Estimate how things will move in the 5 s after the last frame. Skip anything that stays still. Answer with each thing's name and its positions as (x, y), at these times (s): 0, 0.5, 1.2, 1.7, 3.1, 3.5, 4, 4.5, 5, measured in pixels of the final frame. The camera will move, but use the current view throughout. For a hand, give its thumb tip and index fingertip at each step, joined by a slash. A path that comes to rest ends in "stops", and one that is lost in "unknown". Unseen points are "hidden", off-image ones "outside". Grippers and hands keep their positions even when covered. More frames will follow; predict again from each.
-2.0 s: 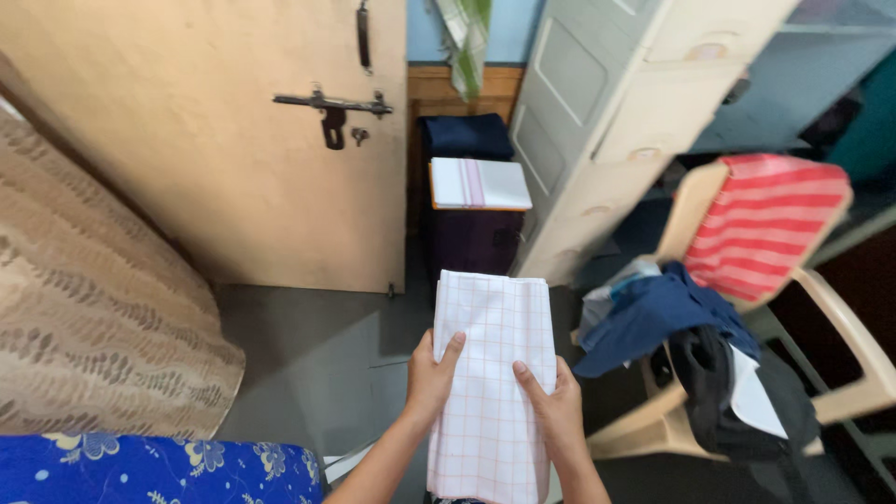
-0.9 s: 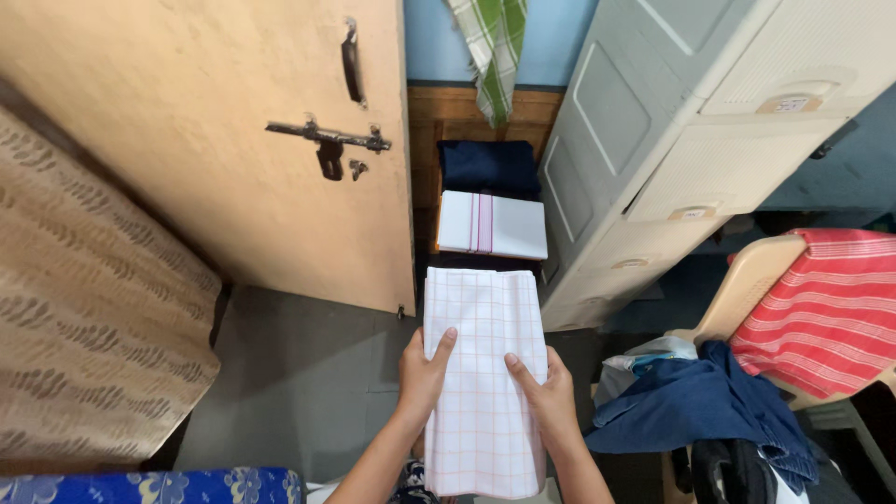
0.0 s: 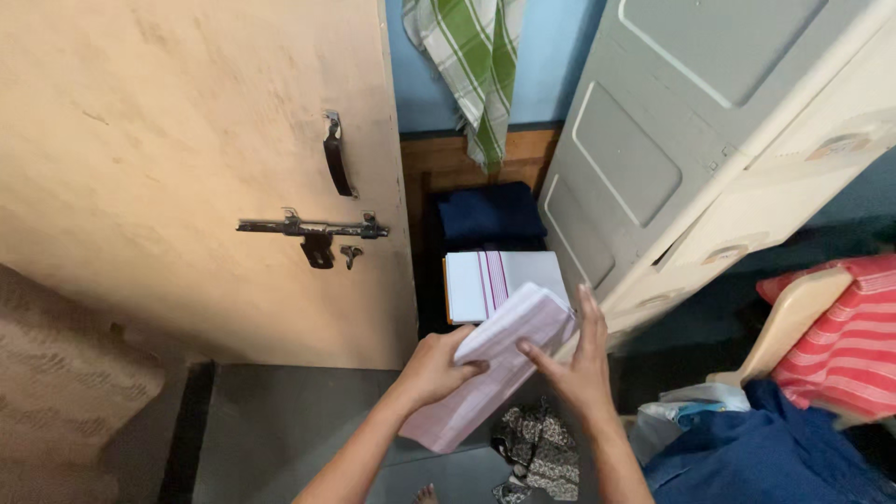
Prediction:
folded white checked cloth: (493, 364) (514, 332) (499, 271) (497, 252) (525, 255) (511, 261) (488, 261) (507, 264) (507, 264)
left hand: (488, 369)/(485, 336) (474, 344)/(474, 334) (455, 263)/(447, 264) (462, 265)/(460, 242) (480, 332)/(500, 287) (477, 325)/(510, 307) (482, 320)/(505, 320) (489, 389)/(487, 386) outside
right hand: (524, 345)/(583, 286) (566, 320)/(567, 317) (546, 278)/(558, 284) (530, 292)/(554, 275) (484, 319)/(516, 298) (458, 459)/(467, 470) (467, 458)/(479, 467) outside outside

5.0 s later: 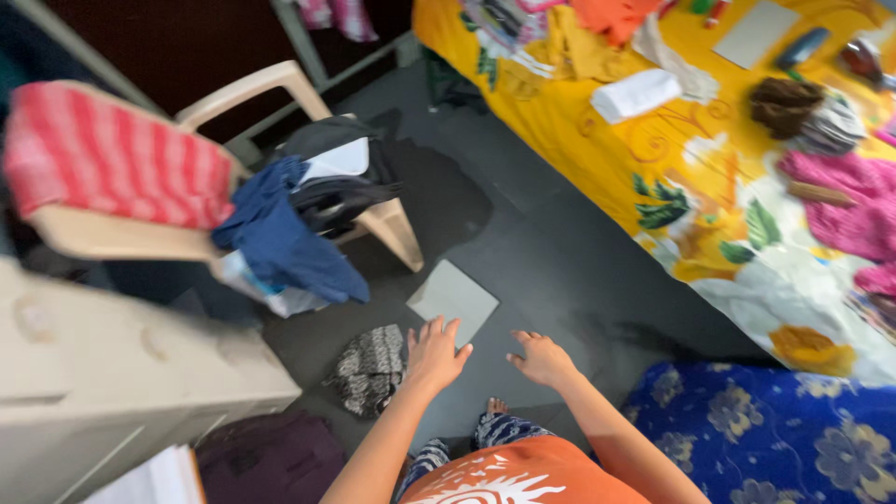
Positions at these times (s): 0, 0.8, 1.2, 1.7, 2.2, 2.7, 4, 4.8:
folded plain white cloth: (636, 95) (636, 95) (636, 95) (636, 95) (636, 95) (636, 95) (649, 41) outside
left hand: (470, 349)/(455, 319) (562, 275)/(574, 234) (589, 238)/(605, 203) (641, 167)/(654, 134) (667, 117)/(672, 90) (637, 76)/(638, 56) (663, 21)/(657, 40) outside
right hand: (510, 358)/(515, 331) (573, 289)/(601, 256) (591, 239)/(620, 209) (645, 169)/(666, 141) (670, 125)/(687, 100) (656, 72)/(669, 53) (671, 19)/(678, 7) outside

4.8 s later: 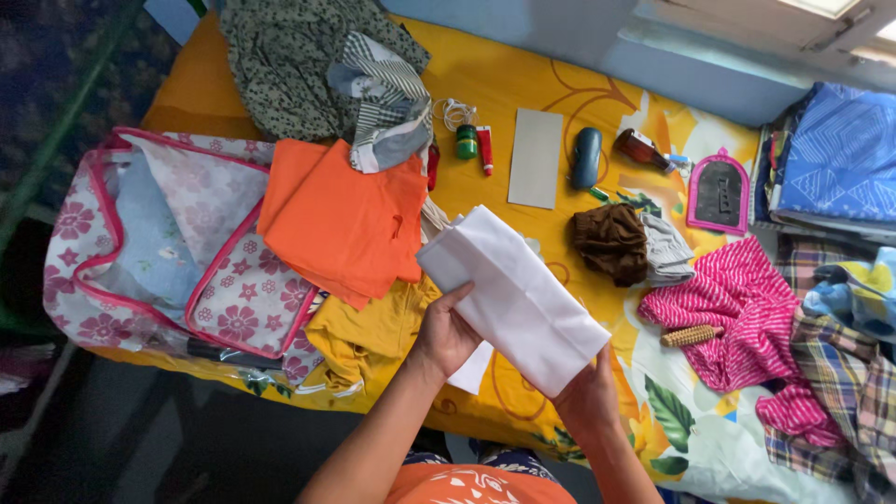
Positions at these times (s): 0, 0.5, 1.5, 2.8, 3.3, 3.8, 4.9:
folded plain white cloth: (514, 298) (546, 324) (582, 405) outside outside outside outside
left hand: (467, 285)/(486, 272) (512, 354)/(496, 314) outside outside unknown
right hand: (603, 339)/(561, 320) (648, 379)/(638, 362) (716, 454)/(647, 483) outside outside outside outside

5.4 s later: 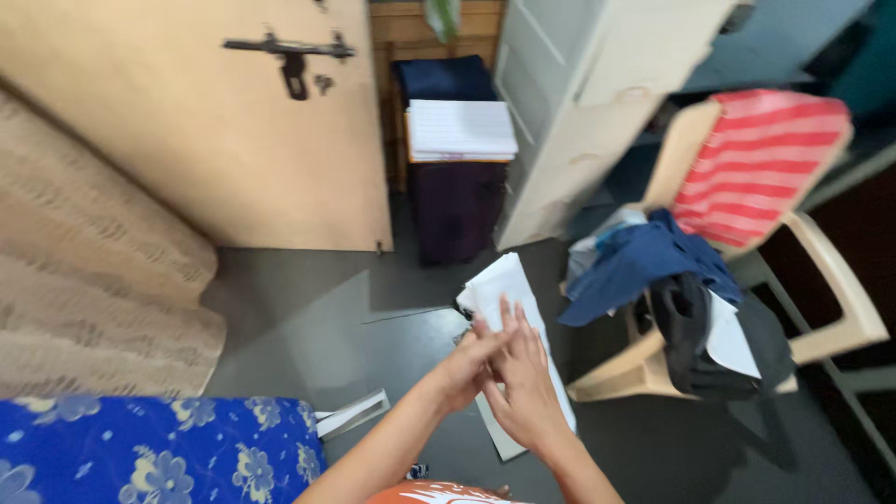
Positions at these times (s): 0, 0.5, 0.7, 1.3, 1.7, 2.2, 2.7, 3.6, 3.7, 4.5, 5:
folded plain white cloth: (521, 340) (362, 298) (365, 307) (373, 255) (400, 201) (408, 149) (415, 146) (421, 169) (424, 165) (436, 138) (430, 144)
left hand: (500, 326)/(509, 315) (322, 268)/(354, 264) (313, 264)/(345, 260) (335, 217)/(318, 216) (390, 179)/(396, 186) (372, 102)/(395, 111) (376, 132)/(383, 129) (384, 153)/(378, 151) (386, 159)/(375, 148) (391, 117)/(393, 127) (388, 135)/(387, 121)
right hand: (485, 374)/(483, 322) (371, 312)/(390, 270) (360, 294)/(374, 275) (355, 234)/(369, 230) (397, 184)/(407, 176) (460, 167)/(437, 175) (453, 123)/(462, 120) (460, 150)/(469, 156) (457, 156)/(467, 161) (478, 132)/(483, 137) (477, 137)/(480, 129)

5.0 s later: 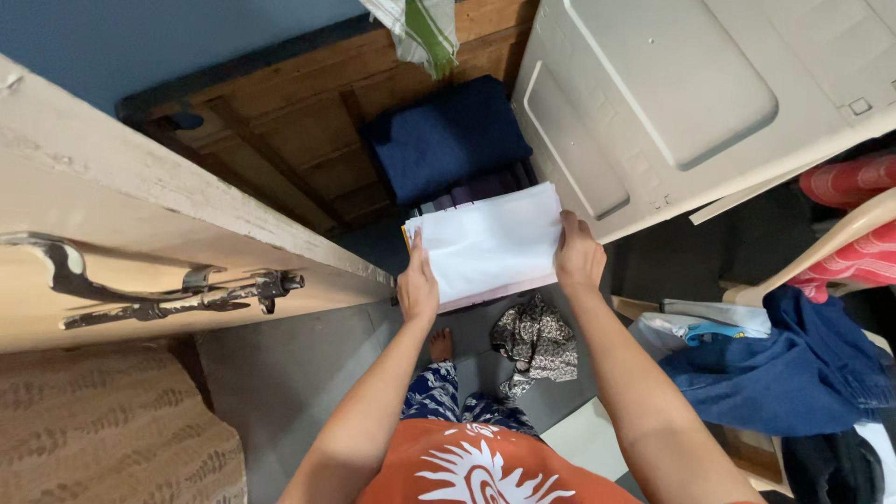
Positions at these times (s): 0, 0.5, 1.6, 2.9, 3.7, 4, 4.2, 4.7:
folded plain white cloth: (487, 245) (490, 246) (507, 250) (495, 256) (456, 241) (456, 241) (456, 241) hidden
left hand: (425, 255)/(414, 230) (475, 286)/(469, 245) (464, 290)/(442, 277) (459, 300)/(427, 262) (473, 317)/(477, 271) (581, 378)/(598, 330) (675, 489)/(716, 449) outside
right hand: (564, 232)/(564, 214) (489, 284)/(493, 249) (567, 250)/(590, 229) (532, 276)/(557, 239) (566, 338)/(604, 301) (636, 421)/(688, 394) outside/(751, 500) outside

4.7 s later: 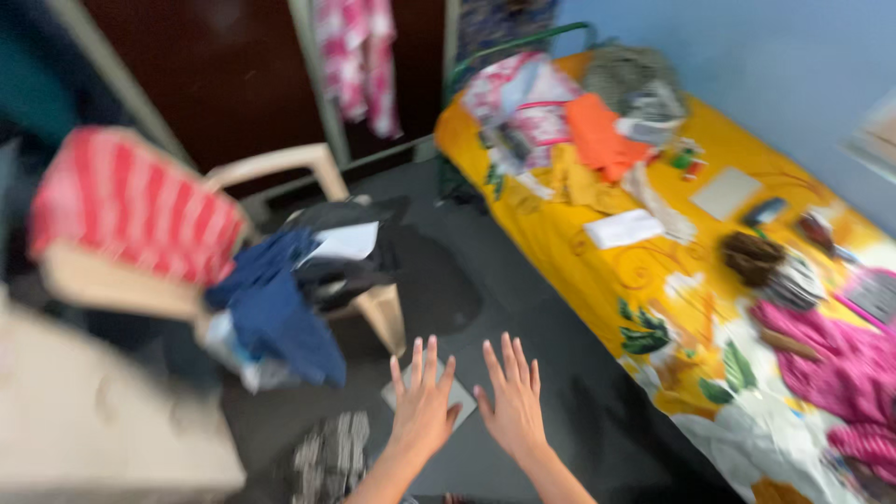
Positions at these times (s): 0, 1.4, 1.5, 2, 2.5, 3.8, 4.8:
small folded white cloth: (623, 228) (623, 228) (623, 228) (623, 228) (623, 228) (623, 228) (656, 211)
left hand: (457, 408)/(448, 360) (483, 379)/(493, 335) (507, 370)/(517, 327) (616, 360)/(623, 320) (656, 333)/(662, 300) (599, 222)/(596, 209) (663, 197)/(661, 192)
right hand: (479, 389)/(489, 344) (499, 383)/(525, 347) (524, 372)/(549, 340) (632, 349)/(657, 317) (662, 331)/(683, 302) (660, 199)/(670, 184) (663, 202)/(673, 194)

